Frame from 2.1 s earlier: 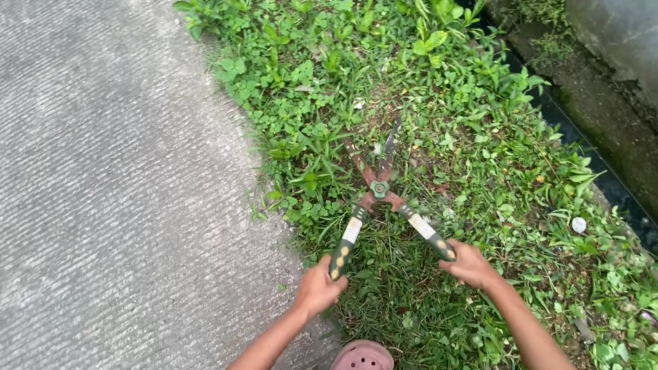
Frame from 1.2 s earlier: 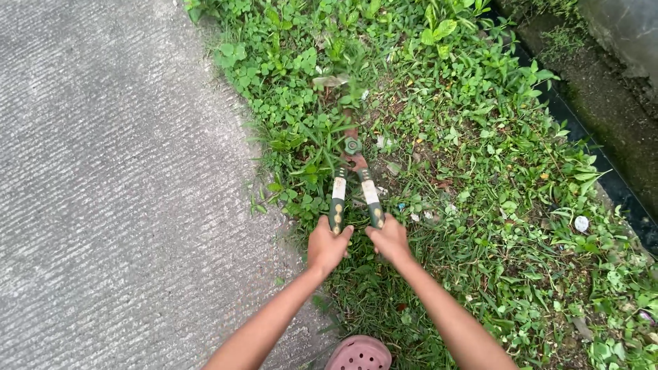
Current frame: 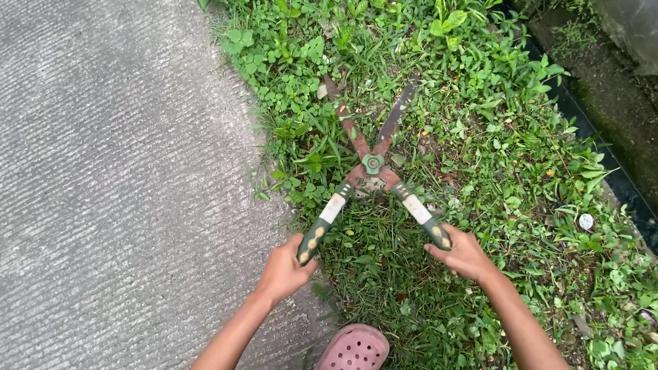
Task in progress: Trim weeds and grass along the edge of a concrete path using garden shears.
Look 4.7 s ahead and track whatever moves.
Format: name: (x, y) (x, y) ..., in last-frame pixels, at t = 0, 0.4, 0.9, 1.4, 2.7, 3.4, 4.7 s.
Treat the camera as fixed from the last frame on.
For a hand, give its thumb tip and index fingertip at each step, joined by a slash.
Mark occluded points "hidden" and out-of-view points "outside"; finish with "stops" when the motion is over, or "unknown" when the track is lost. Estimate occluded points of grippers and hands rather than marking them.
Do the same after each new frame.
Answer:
rusty garden shears with green handles: (373, 163) (324, 166) (328, 180) (331, 183) (386, 190) (308, 186) (291, 164)
left hand: (311, 262)/(305, 254) (246, 264)/(243, 257) (262, 262)/(258, 256) (283, 261)/(275, 255) (353, 297)/(348, 282) (284, 286)/(279, 275) (296, 256)/(287, 251)
right hand: (426, 249)/(431, 234) (376, 259)/(379, 248) (374, 261)/(379, 254) (376, 257)/(380, 247) (472, 259)/(466, 244) (386, 244)/(387, 232) (326, 243)/(333, 231)

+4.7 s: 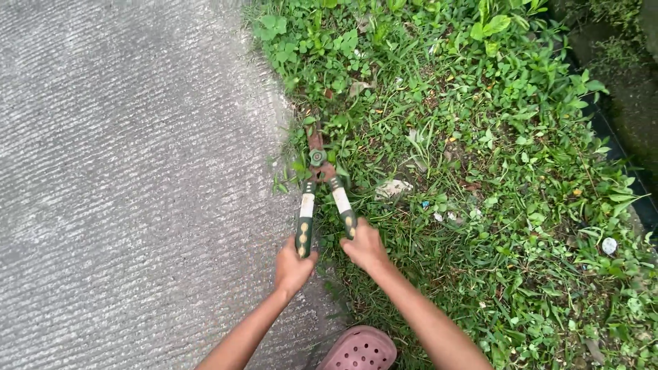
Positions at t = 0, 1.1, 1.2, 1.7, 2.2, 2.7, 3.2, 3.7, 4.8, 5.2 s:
rusty garden shears with green handles: (317, 157) (430, 186) (428, 183) (428, 161) (481, 181) (529, 197) (510, 145) (521, 126) (501, 122) (496, 97)
left hand: (315, 252)/(306, 245) (360, 263)/(355, 251) (361, 264)/(357, 252) (368, 233)/(361, 225) (410, 235)/(407, 221) (443, 257)/(440, 244) (444, 193)/(436, 188) (459, 172)/(453, 168) (441, 178)/(432, 173) (443, 153)/(436, 151)
right hand: (345, 241)/(354, 229) (444, 289)/(448, 279) (447, 286)/(452, 275) (438, 255)/(445, 249) (457, 270)/(466, 274) (487, 294)/(497, 294) (479, 231)/(486, 231) (497, 204)/(505, 204) (511, 220)/(519, 218) (494, 183)/(502, 180)

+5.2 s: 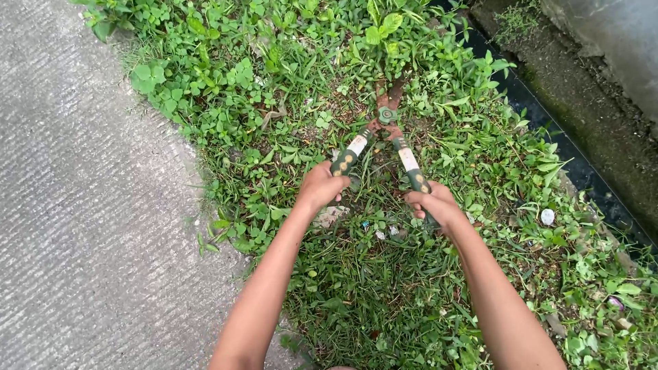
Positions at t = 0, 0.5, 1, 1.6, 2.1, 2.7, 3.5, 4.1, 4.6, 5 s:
rusty garden shears with green handles: (386, 115) (395, 138) (362, 146) (354, 112) (359, 116) (410, 172) (468, 186) (460, 146) (464, 129) (470, 147)
left hand: (348, 182)/(342, 180) (364, 225)/(359, 217) (322, 233)/(317, 225) (347, 192)/(336, 189) (348, 195)/(340, 192) (352, 245)/(343, 238) (418, 260)/(408, 250) (412, 200)/(402, 198) (427, 189)/(417, 187) (417, 205)/(410, 197)
right hand: (406, 198)/(413, 193) (415, 232)/(421, 223) (411, 238)/(414, 229) (370, 202)/(377, 197) (372, 206)/(378, 201) (442, 273)/(451, 267) (456, 286)/(466, 281) (448, 235)/(458, 229) (444, 211)/(452, 205) (477, 229)/(483, 223)

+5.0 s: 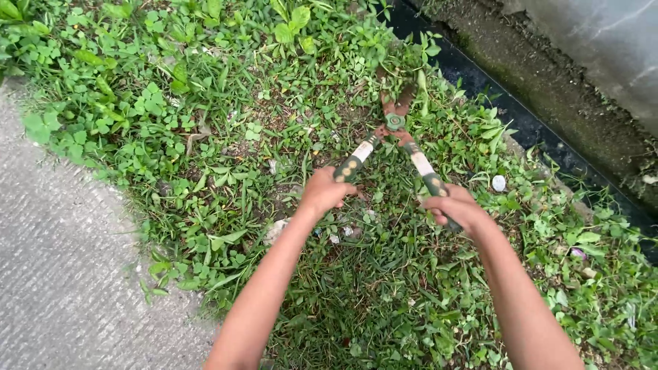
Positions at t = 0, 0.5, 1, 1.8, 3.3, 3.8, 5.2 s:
rusty garden shears with green handles: (395, 122) (395, 135) (387, 153) (361, 100) (388, 95) (383, 93) (413, 170)
left hand: (354, 191)/(348, 185) (376, 220)/(370, 207) (341, 229)/(333, 223) (333, 166)/(329, 161) (352, 153)/(347, 153) (348, 162)/(340, 156) (361, 228)/(349, 224)
right hand: (418, 203)/(424, 195) (408, 223)/(418, 217) (430, 247)/(434, 235) (395, 177)/(402, 169) (418, 174)/(426, 169) (414, 166)/(421, 162) (429, 262)/(441, 259)

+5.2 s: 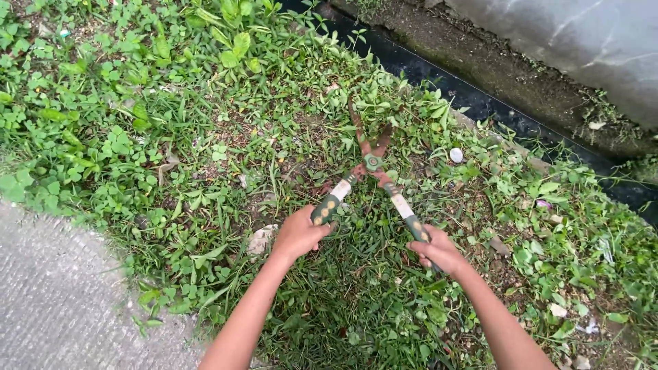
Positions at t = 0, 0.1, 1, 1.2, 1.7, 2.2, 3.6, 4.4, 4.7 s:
rusty garden shears with green handles: (372, 162) (370, 160) (369, 141) (368, 135) (411, 154) (408, 183) (374, 190) (258, 234) (201, 259)
left hand: (332, 228)/(320, 226) (331, 227)/(320, 224) (346, 212)/(339, 206) (363, 207)/(352, 201) (363, 225)/(360, 215) (350, 242)/(345, 236) (314, 283)/(307, 269) (233, 360)/(221, 354) outside
right hand: (407, 247)/(418, 242) (401, 244)/(411, 238) (390, 219)/(396, 209) (378, 215)/(386, 208) (410, 247)/(422, 243) (438, 273)/(444, 268) (405, 281)/(415, 279) (325, 303)/(338, 298) (286, 310)/(301, 299)

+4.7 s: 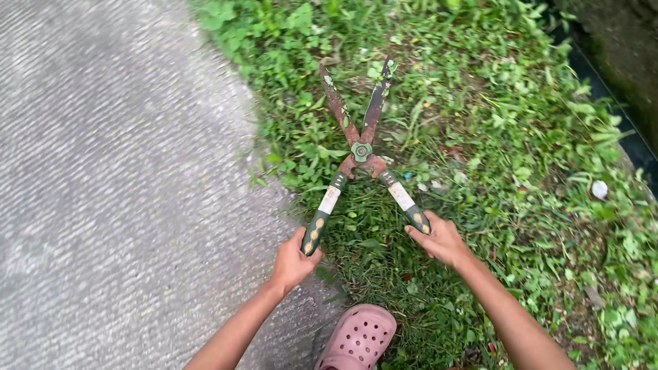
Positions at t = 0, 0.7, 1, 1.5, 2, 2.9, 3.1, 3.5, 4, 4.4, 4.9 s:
rusty garden shears with green handles: (361, 151) (294, 130) (300, 134) (286, 138) (291, 126) (268, 109) (272, 115) (267, 124) (266, 124) (290, 128) (351, 124)
left hand: (318, 251)/(308, 245) (262, 216)/(257, 209) (262, 221)/(258, 213) (267, 232)/(261, 225) (266, 211)/(260, 202) (285, 203)/(274, 195) (280, 209)/(272, 200) (247, 216)/(241, 204) (287, 216)/(275, 209) (290, 230)/(281, 213) (302, 221)/(296, 210)
right hand: (406, 229)/(419, 229) (343, 188)/(352, 188) (348, 198)/(359, 201) (344, 195)/(359, 192) (341, 181)/(354, 181) (305, 184)/(316, 183) (313, 188)/(323, 184) (324, 182)/(336, 179) (308, 198)/(315, 195) (334, 208)/(341, 202) (412, 207)/(418, 205)

